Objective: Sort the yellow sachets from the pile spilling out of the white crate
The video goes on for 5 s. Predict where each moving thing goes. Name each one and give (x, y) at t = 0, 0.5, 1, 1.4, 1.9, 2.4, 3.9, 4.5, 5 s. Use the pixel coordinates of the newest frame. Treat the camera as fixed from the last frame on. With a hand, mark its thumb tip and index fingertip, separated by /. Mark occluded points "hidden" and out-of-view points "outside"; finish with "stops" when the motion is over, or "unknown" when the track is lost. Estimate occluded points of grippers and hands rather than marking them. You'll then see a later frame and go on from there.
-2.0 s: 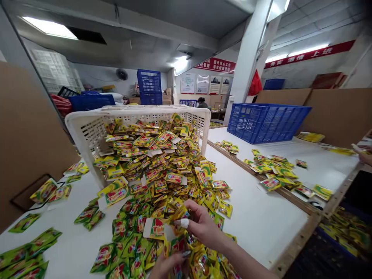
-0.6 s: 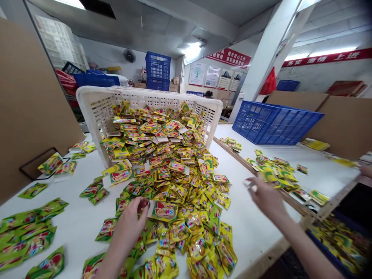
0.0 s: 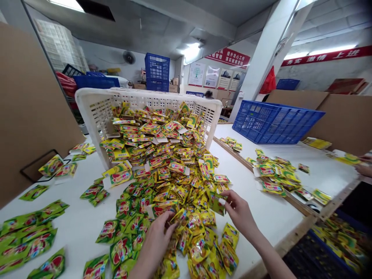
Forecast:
green sachet strip: (217, 203) (194, 211) (190, 211) (280, 214) (283, 215) (287, 216) stops
yellow and green sachet bunch: (179, 216) (175, 213) (178, 218) (177, 211) (172, 207) (167, 203) (168, 213) (170, 222) (172, 231)
left hand: (176, 222)/(176, 218) (170, 212)/(173, 204) (179, 217)/(182, 221) (176, 217)/(173, 207) unknown
right hand: (223, 201)/(220, 197) (201, 198)/(206, 200) (201, 197)/(206, 200) (287, 201)/(290, 207) (273, 192)/(273, 185) unknown

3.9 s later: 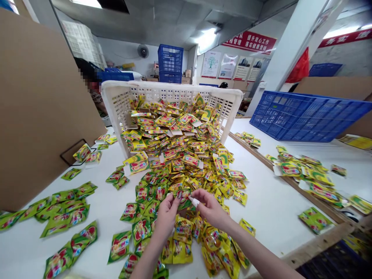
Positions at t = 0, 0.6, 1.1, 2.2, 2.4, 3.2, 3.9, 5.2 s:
small yellow carton: hidden (180, 200) (176, 198) (196, 221) (210, 224) hidden hidden hidden
yellow and green sachet bunch: (185, 201) (187, 210) (189, 219) (202, 225) hidden hidden hidden hidden
yellow and green sachet bunch: hidden hidden hidden hidden hidden hidden (183, 206) (189, 202)
left hand: (182, 195)/(184, 196) (158, 189)/(159, 184) (183, 199)/(185, 190) (205, 239)/(204, 210) (217, 240)/(199, 198) (164, 217)/(167, 215) (167, 198)/(169, 209) (185, 202)/(187, 206)
right hand: (193, 201)/(192, 194) (195, 211)/(191, 208) (199, 212)/(194, 211) (211, 225)/(199, 227) (237, 213)/(228, 214) (227, 186)/(220, 184) (192, 207)/(193, 209) (203, 202)/(196, 204)

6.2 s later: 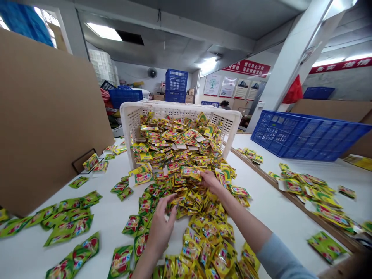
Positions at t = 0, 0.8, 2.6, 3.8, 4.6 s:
small yellow carton: (191, 172) (190, 225) (208, 252) (268, 189) (268, 189)
yellow and green sachet bunch: hidden hidden hidden (182, 202) (243, 203)
left hand: (175, 206)/(174, 194) (206, 248)/(197, 240) unknown
right hand: (197, 172)/(197, 174) (204, 208)/(195, 209) (222, 263)/(213, 267) (192, 199)/(190, 201) (251, 205)/(245, 202)

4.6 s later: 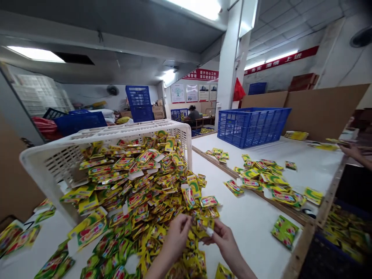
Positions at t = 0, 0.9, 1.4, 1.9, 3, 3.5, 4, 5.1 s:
small yellow carton: hidden outside outside hidden (248, 191) (248, 191) (248, 191) hidden
small yellow carton: (209, 201) (209, 201) (209, 201) (209, 201) (209, 201) (213, 200) (182, 278) (227, 205)
yellow and green sachet bunch: (201, 226) outside hidden hidden hidden hidden hidden hidden
yellow and green sachet bunch: hidden hidden hidden outside (166, 270) (239, 266) (186, 250) hidden
left hand: (190, 215)/(188, 222) outside outside outside (156, 275)/(160, 263) (219, 194)/(217, 192) outside outside
right hand: (206, 228)/(204, 224) outside outside (222, 206)/(221, 201) (167, 266)/(167, 261) (240, 261)/(237, 266) (192, 255)/(191, 244) (234, 215)/(229, 207)

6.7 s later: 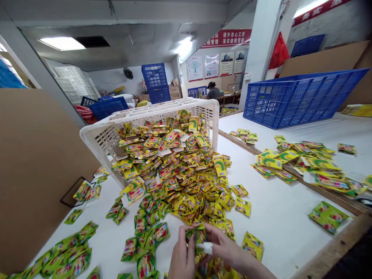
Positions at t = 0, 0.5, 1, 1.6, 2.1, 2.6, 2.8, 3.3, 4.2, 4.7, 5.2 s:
small yellow carton: hidden (165, 180) (173, 198) (194, 248) (215, 264) hidden hidden hidden hidden hidden hidden
yellow and green sachet bunch: (196, 236) (221, 222) (210, 209) (200, 240) hidden hidden hidden hidden hidden hidden hidden
yellow sachet: (239, 191) (239, 191) (239, 191) (239, 191) (239, 191) (238, 190) (240, 184) (190, 227) (236, 199) (231, 201) (225, 203)
green sachet: hidden hidden hidden hidden hidden (159, 218) (164, 219) (180, 224) (230, 201) (225, 205) (219, 210)
left hand: (194, 238)/(196, 232) (175, 176)/(167, 175) unknown
right hand: (201, 247)/(194, 233) (219, 220)/(222, 225) (212, 214)/(214, 210) (217, 247)/(196, 244) (235, 248)/(228, 255) (250, 184)/(254, 187) (236, 185)/(239, 187) (194, 223)/(200, 221) (239, 204)/(238, 197) unknown

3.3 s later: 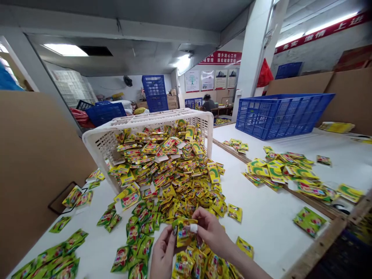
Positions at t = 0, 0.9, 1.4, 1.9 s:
yellow sachet: (185, 232) (229, 204) (225, 205) (219, 207)
green sachet: (176, 227) (223, 205) (218, 208) (212, 212)
left hand: (175, 233)/(175, 226) (214, 188)/(212, 188) (219, 179)/(209, 163) unknown
right hand: (189, 225)/(195, 224) (231, 208)/(230, 202) unknown

